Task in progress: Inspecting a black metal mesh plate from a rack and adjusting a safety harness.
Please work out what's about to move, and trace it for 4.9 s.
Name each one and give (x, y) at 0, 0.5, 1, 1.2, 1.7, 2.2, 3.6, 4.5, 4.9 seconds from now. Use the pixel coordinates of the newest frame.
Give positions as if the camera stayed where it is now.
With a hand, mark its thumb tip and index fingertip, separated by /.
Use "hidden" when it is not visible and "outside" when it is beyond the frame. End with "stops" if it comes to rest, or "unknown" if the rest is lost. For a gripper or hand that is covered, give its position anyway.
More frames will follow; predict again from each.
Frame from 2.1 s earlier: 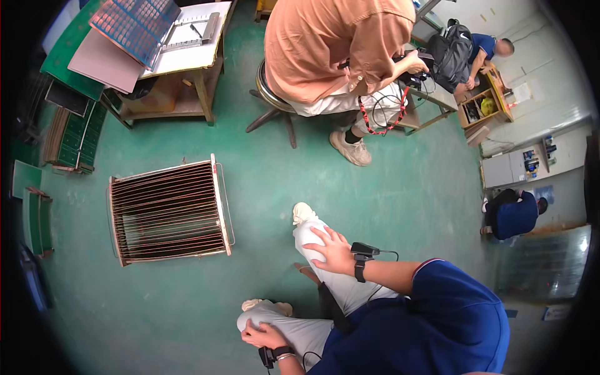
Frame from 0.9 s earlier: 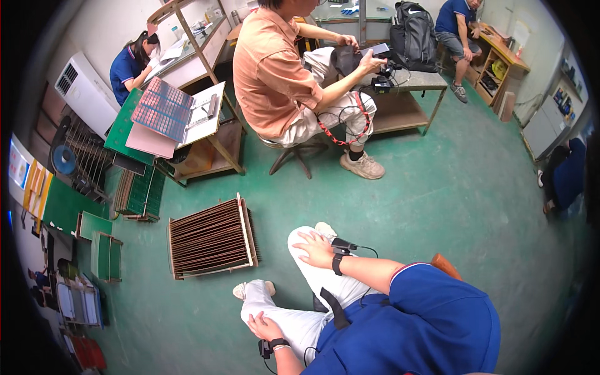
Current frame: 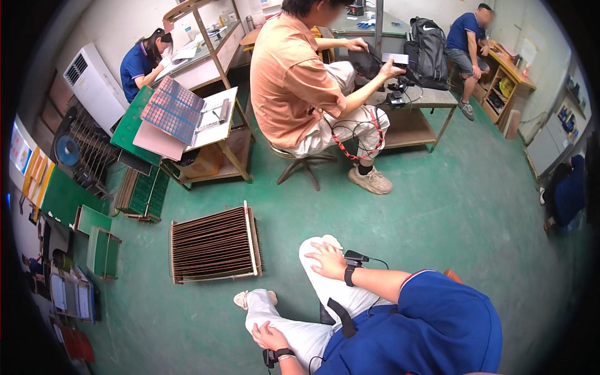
slotted metal rack of plates: (215, 246) (215, 246) (215, 246) (215, 246) (215, 246) (215, 246) (229, 265) (218, 263) (218, 263)
left hand: (268, 330)/(269, 326) (269, 330)/(268, 326) (290, 354)/(282, 348) (322, 371)/(312, 368) (323, 369)/(323, 362) (265, 271)/(266, 269) (272, 298)/(273, 300) (223, 268)/(223, 264) (224, 269)/(224, 266)
right hand: (315, 267)/(308, 256) (315, 267)/(308, 255) (318, 267)/(312, 255) (317, 267)/(312, 255) (318, 260)/(311, 251) (310, 253)/(306, 250) (300, 251)/(297, 250) (254, 239)/(256, 237) (254, 240)/(254, 236)

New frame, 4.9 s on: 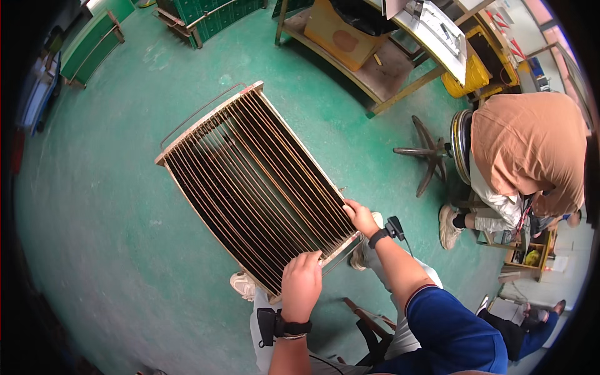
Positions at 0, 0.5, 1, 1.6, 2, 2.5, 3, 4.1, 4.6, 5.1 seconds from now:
black perforated plate: (302, 155) (306, 151) (377, 200) (391, 208) (401, 152) (411, 97) (409, 89) stops
black perforated plate: hidden hidden hidden hidden hidden hidden hidden (346, 176) (396, 349) outside
left hand: (319, 264)/(319, 254) (328, 271)/(328, 263) (322, 282)/(330, 265) (390, 248)/(385, 233) (359, 244)/(358, 232) (350, 268)/(350, 259) (358, 269)/(360, 258) (321, 286)/(324, 277) unknown
right hand: (346, 207)/(345, 199) (361, 209)/(362, 205) (441, 250)/(428, 243) (444, 272)/(447, 251) (461, 171)/(463, 165) (459, 100)/(463, 91) (424, 153)/(425, 139) (413, 229)/(412, 218) (474, 329)/(459, 324) (489, 335)/(476, 332)

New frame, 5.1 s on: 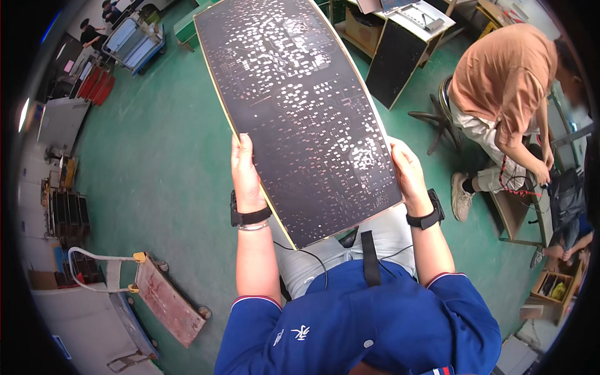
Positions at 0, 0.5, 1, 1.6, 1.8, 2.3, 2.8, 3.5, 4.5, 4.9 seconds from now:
black perforated plate: (302, 114) (306, 121) (301, 113) (310, 86) (320, 87) (331, 81) (333, 86) (329, 86) (324, 71) (333, 110)
left hand: (244, 135)/(252, 124) (238, 130)/(248, 120) (243, 126)/(254, 111) (262, 140)/(265, 125) (269, 154)/(273, 137) (277, 163)/(280, 149) (277, 165)/(281, 151) (276, 165)/(278, 150) (241, 109)/(237, 100) (253, 120)/(263, 99)
right hand: (397, 145)/(382, 139) (396, 145)/(382, 137) (394, 146)/(382, 138) (400, 124)/(387, 114) (408, 111)/(394, 99) (413, 119)/(401, 105) (415, 119)/(403, 105) (412, 113)/(400, 100) (400, 78)/(399, 68) (408, 74)/(397, 59)

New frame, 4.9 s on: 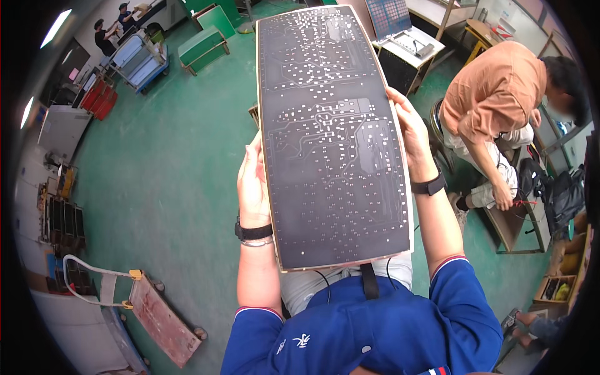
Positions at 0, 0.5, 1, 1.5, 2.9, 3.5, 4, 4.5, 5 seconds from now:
black perforated plate: (332, 139) (334, 107) outside hidden hidden outside outside hidden hidden
left hand: (262, 147)/(270, 129) (264, 139)/(258, 116) (254, 91)/(272, 60) outside outside outside (206, 9)/(215, 2) (118, 28)/(126, 15) (115, 7)/outside
right hand: (397, 104)/(388, 91) (408, 90)/(396, 78) (547, 68)/(543, 44) unknown

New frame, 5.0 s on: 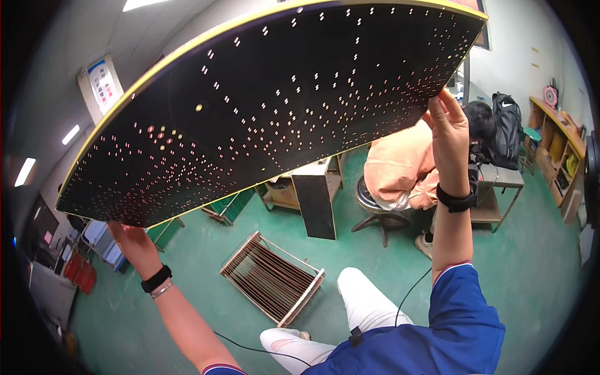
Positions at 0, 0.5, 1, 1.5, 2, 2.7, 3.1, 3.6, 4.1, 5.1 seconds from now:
black perforated plate: (267, 111) (277, 117) (259, 134) (249, 147) (240, 161) (228, 178) (223, 185) (220, 193) (214, 214) (218, 237)
left hand: (112, 223)/(111, 202) (113, 232)/(115, 212) (121, 237)/(122, 219) (129, 239)/(127, 226) (137, 241)/(137, 234) (145, 240)/(142, 231) (146, 250)/(145, 243) (146, 259)/(144, 252) (146, 279)/(144, 271) (157, 303)/(154, 296)
right hand: (434, 101)/(431, 83) (414, 109)/(413, 93) (397, 116)/(395, 101) (378, 122)/(374, 111) (376, 128)/(374, 118) (385, 122)/(383, 111) (383, 123)/(379, 114) (372, 129)/(368, 120) (352, 144)/(348, 137) (336, 165)/(333, 158)

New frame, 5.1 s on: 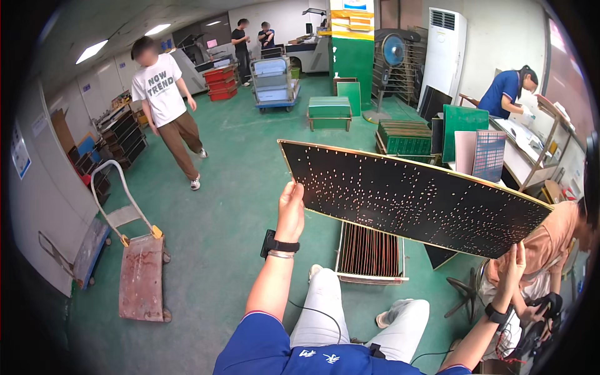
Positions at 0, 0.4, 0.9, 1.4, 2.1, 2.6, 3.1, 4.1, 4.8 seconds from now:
black perforated plate: (411, 200) (396, 215) (391, 226) (392, 235) (388, 241) (387, 245) (384, 242) (385, 246) (384, 249)
left hand: (300, 186)/(303, 178) (288, 206)/(289, 201) (285, 219)/(287, 214) (287, 222)/(290, 217) (290, 229)/(293, 224) (292, 233)/(295, 228) (293, 234)/(295, 230) (294, 236)/(295, 240) (294, 237)/(296, 242)
right hand: (514, 247)/(517, 238) (498, 249)/(501, 239) (491, 258)/(494, 247) (487, 266)/(488, 256) (481, 275)/(484, 265) (478, 279)/(480, 271) (479, 271)/(480, 265) (472, 277)/(472, 270) (471, 280)/(471, 274)

